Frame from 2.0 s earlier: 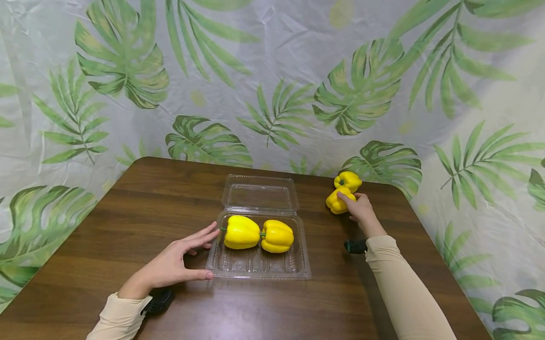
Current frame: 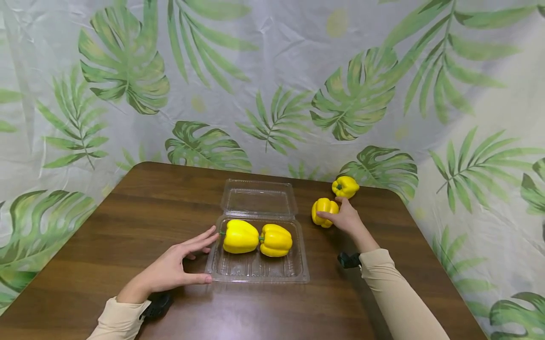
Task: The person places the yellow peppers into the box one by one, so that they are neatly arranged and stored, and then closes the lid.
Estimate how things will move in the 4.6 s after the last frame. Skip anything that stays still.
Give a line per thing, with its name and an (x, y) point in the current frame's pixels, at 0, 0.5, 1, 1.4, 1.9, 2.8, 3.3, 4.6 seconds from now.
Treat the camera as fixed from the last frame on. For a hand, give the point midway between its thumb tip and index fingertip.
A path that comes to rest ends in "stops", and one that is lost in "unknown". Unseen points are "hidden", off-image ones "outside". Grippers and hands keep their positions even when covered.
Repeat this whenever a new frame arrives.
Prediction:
yellow bell pepper: (324, 212) (323, 217) (324, 224) (326, 229) (325, 229) (326, 230) (327, 229) (327, 224)
right hand: (332, 205) (328, 210) (328, 217) (328, 221) (330, 217) (328, 222) (328, 222) (328, 216)

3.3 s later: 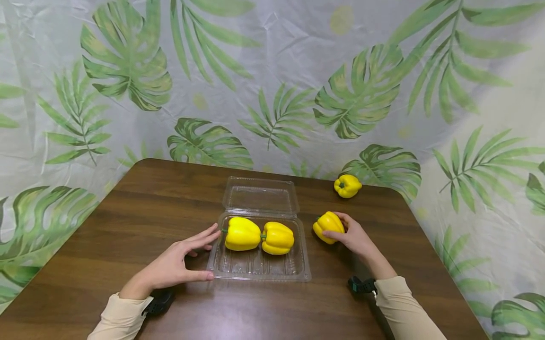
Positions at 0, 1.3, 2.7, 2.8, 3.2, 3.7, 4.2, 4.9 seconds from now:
yellow bell pepper: (329, 228) (329, 223) (304, 222) (302, 222) (293, 225) (278, 230) (263, 239) (249, 249)
right hand: (330, 220) (330, 215) (303, 216) (301, 217) (291, 220) (276, 225) (261, 233) (247, 244)

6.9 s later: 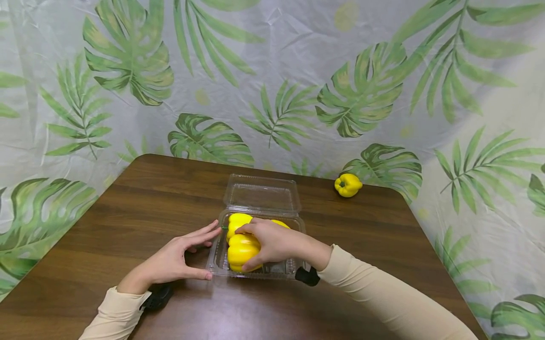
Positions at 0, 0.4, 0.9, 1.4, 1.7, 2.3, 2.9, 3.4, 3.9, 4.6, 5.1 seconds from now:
right hand: (243, 248) (239, 251) (246, 250) (243, 251) (239, 250) (245, 252) (242, 252) (258, 231) (310, 187) (348, 178) (351, 178)

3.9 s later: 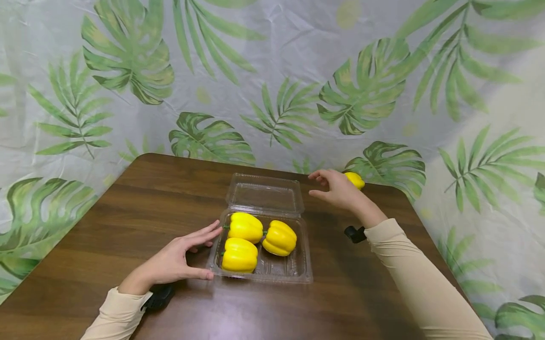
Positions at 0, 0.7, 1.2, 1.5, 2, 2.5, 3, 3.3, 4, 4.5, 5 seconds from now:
yellow bell pepper: (353, 181) (350, 184) (350, 184) (349, 183) (348, 183) (346, 184) (343, 189) (344, 190) (340, 195) (337, 198) (335, 198)
right hand: (312, 186) (350, 177) (353, 177) (350, 178) (350, 182) (347, 183) (345, 185) (345, 186) (344, 190) (340, 192) (339, 192)

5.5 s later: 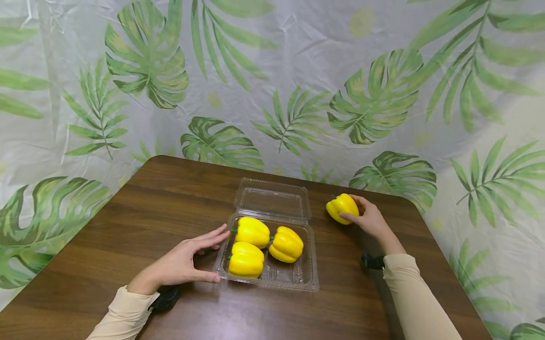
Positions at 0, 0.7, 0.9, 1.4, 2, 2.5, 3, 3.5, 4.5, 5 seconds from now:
yellow bell pepper: (342, 209) (342, 214) (342, 216) (338, 225) (328, 236) (319, 244) (312, 250) (307, 254) (299, 262) (296, 263)
right hand: (347, 203) (347, 208) (346, 211) (343, 221) (331, 232) (321, 241) (313, 246) (309, 249) (298, 255) (295, 256)

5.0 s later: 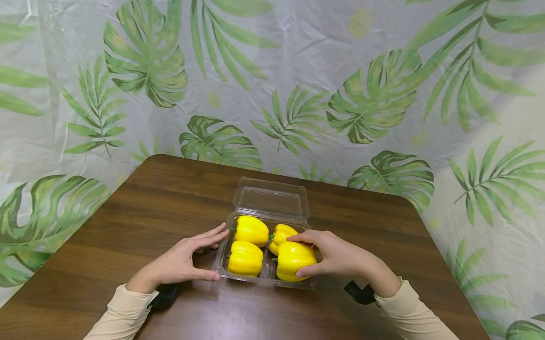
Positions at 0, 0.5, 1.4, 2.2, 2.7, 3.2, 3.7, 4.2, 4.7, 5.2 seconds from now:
yellow bell pepper: (295, 262) (294, 262) (292, 263) (286, 265) stops
right hand: (294, 255) (293, 255) (292, 255) (287, 258) (285, 259) (289, 258) (290, 260) (291, 260) (291, 261) (302, 239)

